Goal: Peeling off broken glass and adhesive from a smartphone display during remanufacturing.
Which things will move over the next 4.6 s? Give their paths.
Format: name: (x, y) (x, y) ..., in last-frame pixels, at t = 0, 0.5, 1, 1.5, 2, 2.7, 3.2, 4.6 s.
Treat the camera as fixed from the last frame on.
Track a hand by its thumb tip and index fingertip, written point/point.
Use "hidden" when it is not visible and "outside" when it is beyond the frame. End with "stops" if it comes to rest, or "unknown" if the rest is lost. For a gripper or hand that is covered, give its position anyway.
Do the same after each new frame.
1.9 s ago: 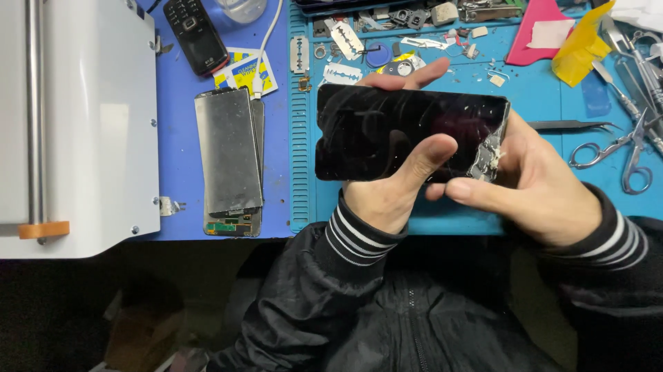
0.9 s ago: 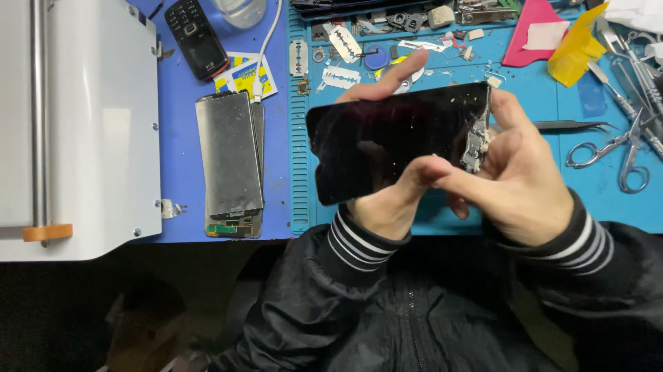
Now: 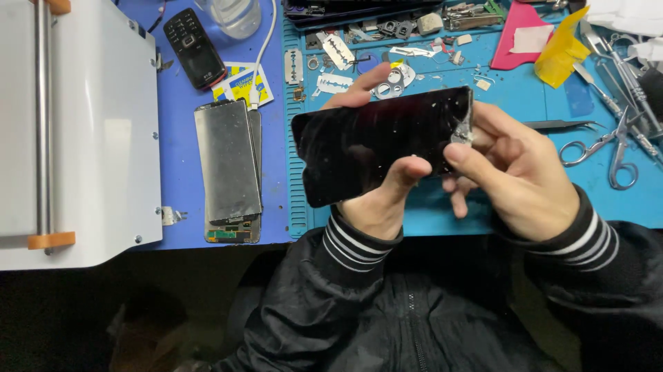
left hand: (421, 165)/(369, 98) (459, 203)/(370, 103) (416, 145)/(363, 102) (434, 139)/(378, 107) (440, 141)/(380, 113) (436, 142)/(373, 109) (439, 148)/(373, 109) (425, 139)/(366, 108)
right hand: (449, 152)/(437, 111) (483, 131)/(461, 89) (461, 149)/(436, 149) (432, 174)/(428, 140) (439, 164)/(434, 160) (472, 154)/(439, 146) (438, 178)/(439, 165) (497, 149)/(444, 145)

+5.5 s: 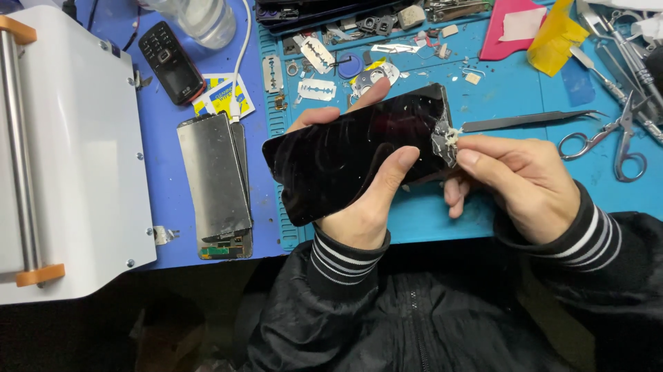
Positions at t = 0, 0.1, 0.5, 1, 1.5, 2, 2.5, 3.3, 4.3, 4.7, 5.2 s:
left hand: (412, 150)/(342, 119) (415, 152)/(345, 119) (413, 156)/(341, 124) (411, 153)/(346, 124) (407, 150)/(351, 128) (408, 149)/(350, 126) (408, 149)/(352, 127) (407, 152)/(345, 124) (400, 149)/(343, 117) (409, 151)/(353, 121) (417, 155)/(360, 125)
right hand: (463, 155)/(429, 154) (459, 154)/(430, 163) (470, 149)/(441, 169) (462, 157)/(439, 155) (429, 179)/(437, 173) (440, 168)/(430, 166) (441, 162)/(444, 192) (438, 170)/(442, 180) (439, 160)/(431, 174) (430, 175)/(448, 178) (431, 167)/(456, 183)

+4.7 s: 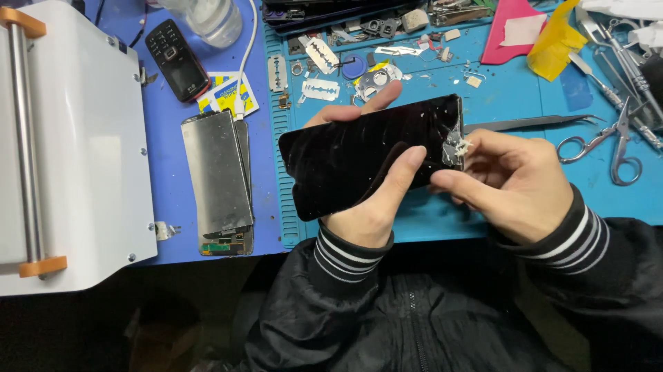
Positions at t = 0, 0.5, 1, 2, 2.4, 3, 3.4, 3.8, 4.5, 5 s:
right hand: (435, 177)/(453, 180) (436, 169)/(461, 185) (438, 168)/(457, 179) (441, 167)/(447, 178) (473, 148)/(445, 169) (448, 156)/(451, 188) (441, 167)/(447, 185) (476, 151)/(446, 192) (445, 167)/(465, 173) (450, 170)/(461, 182)

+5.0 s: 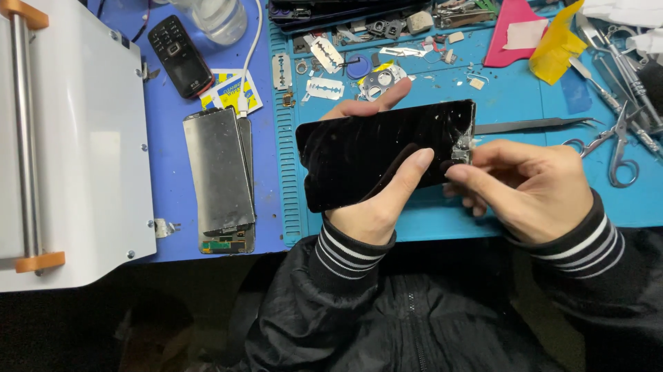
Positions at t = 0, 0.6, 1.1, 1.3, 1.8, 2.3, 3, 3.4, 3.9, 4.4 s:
black smartphone display panel: (385, 154) (386, 152) (392, 155) (395, 154) (403, 160) (403, 158) (399, 157) (403, 158) stops
left hand: (425, 150)/(378, 114) (425, 150)/(381, 112) (432, 155)/(386, 114) (435, 154)/(389, 113) (439, 154)/(395, 116) (439, 155)/(398, 115) (434, 156)/(394, 115) (437, 156)/(396, 117) (443, 159)/(404, 117) (441, 160)/(400, 115)
right hand: (453, 171)/(463, 183) (477, 160)/(454, 170) (494, 149)/(463, 180) (458, 161)/(464, 186) (460, 161)/(468, 185) (456, 165)/(465, 174) (477, 146)/(458, 187) (459, 159)/(467, 181) (463, 156)/(467, 168) (471, 161)/(469, 171)

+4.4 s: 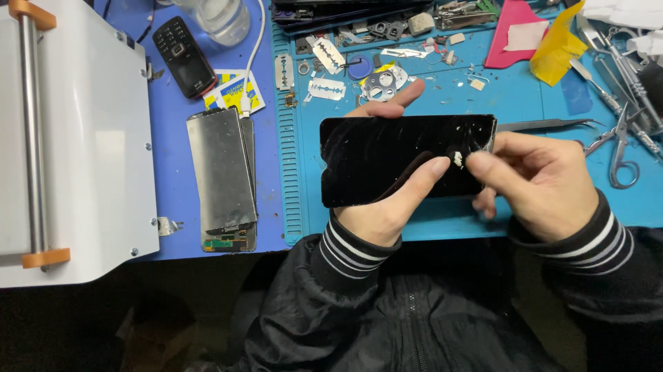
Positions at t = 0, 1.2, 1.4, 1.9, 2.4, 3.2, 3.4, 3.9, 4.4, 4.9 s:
left hand: (441, 159)/(401, 115) (436, 154)/(396, 115) (435, 155)/(395, 112) (435, 155)/(396, 114) (436, 155)/(401, 115) (433, 158)/(395, 118) (422, 154)/(393, 115) (418, 149)/(406, 114) (422, 155)/(413, 117) (425, 154)/(419, 116)
right hand: (471, 162)/(469, 172) (469, 159)/(468, 177) (494, 151)/(465, 162) (497, 147)/(467, 168) (480, 158)/(457, 168) (459, 183)/(462, 184) (472, 169)/(467, 199) (466, 185)/(468, 127) (460, 197)/(454, 138) (461, 199)/(448, 136)

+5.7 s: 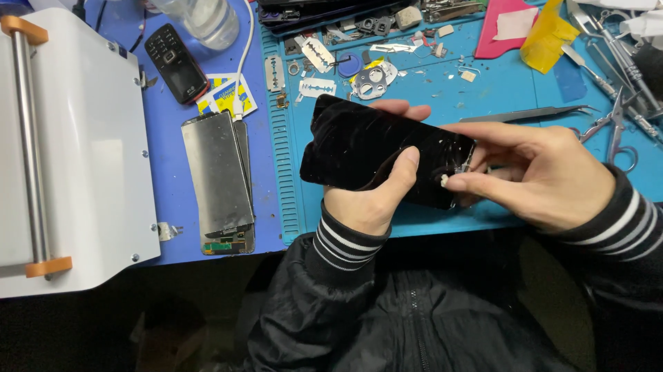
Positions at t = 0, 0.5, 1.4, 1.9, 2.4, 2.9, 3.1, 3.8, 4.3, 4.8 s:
black smartphone display panel: (387, 150) (386, 151) (386, 153) (385, 153) (385, 152) (384, 153) (383, 152) (376, 165) (373, 165) (369, 163)
left hand: (413, 151)/(406, 111) (412, 151)/(404, 113) (412, 152)/(404, 113) (413, 153)/(403, 113) (413, 152)/(403, 112) (412, 155)/(400, 113) (409, 152)/(396, 112) (401, 152)/(379, 119) (399, 152)/(373, 120) (396, 150)/(369, 115)
right hand: (456, 190)/(439, 130) (455, 193)/(440, 133) (449, 192)/(443, 135) (454, 181)/(443, 133) (459, 175)/(446, 134) (480, 159)/(450, 132) (457, 156)/(446, 134) (460, 150)/(450, 158) (458, 154)/(449, 157) (454, 151)/(449, 160)

